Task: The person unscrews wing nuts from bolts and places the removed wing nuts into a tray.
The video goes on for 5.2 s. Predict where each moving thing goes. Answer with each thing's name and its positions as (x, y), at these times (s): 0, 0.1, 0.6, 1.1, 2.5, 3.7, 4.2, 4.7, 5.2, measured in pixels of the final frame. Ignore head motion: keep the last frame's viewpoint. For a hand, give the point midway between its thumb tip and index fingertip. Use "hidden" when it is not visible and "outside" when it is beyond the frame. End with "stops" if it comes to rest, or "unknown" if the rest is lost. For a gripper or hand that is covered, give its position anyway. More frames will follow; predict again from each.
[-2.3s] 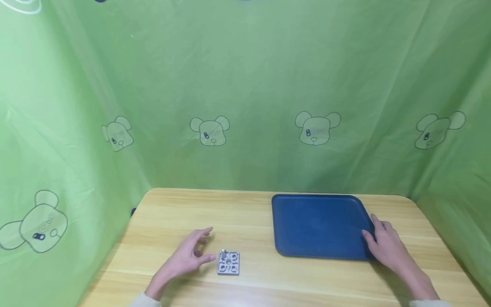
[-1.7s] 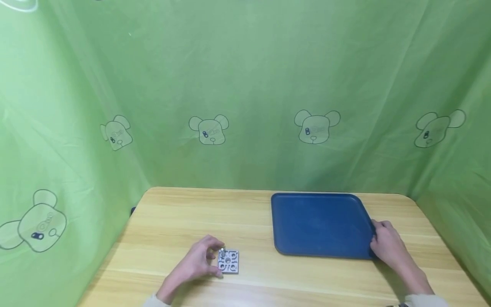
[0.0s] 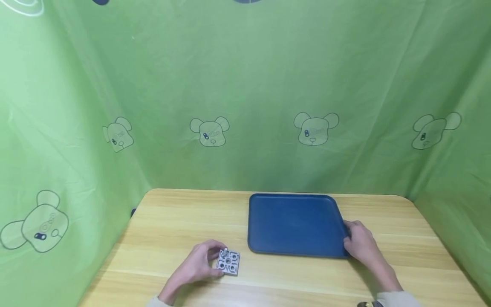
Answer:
dark blue rectangular tray: (297, 224) (294, 223) (281, 222) (272, 220) stops
square metal plate with bolt: (229, 262) (229, 262) (231, 262) (233, 260) (255, 246) (259, 240) (262, 241) (265, 244) (265, 245)
small silver wing nut: (225, 253) (226, 253) (229, 253) (232, 252) (260, 241) (265, 236) (268, 237) stops
left hand: (237, 260) (238, 259) (240, 259) (244, 255) (268, 245) (273, 240) (275, 241) (278, 244) (278, 245)
right hand: (357, 227) (353, 227) (340, 225) (329, 222) (310, 220) (286, 234) (281, 235) stops

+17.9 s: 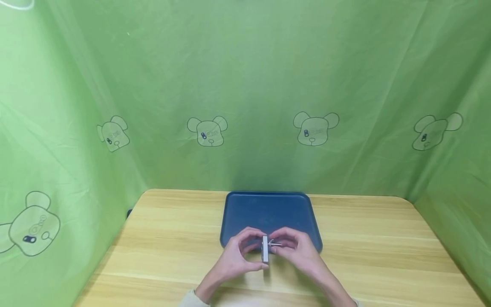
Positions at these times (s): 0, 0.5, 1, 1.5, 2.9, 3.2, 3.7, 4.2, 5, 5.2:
square metal plate with bolt: (265, 249) (265, 248) (265, 249) (265, 249) (264, 237) (265, 238) stops
small silver wing nut: (272, 243) (272, 243) (273, 243) (272, 243) (271, 231) (272, 233) stops
left hand: (279, 249) (278, 249) (278, 249) (278, 249) (276, 237) (277, 238) (278, 240) stops
right hand: (282, 242) (281, 244) (283, 238) (283, 239) (281, 230) (283, 229) (284, 230) stops

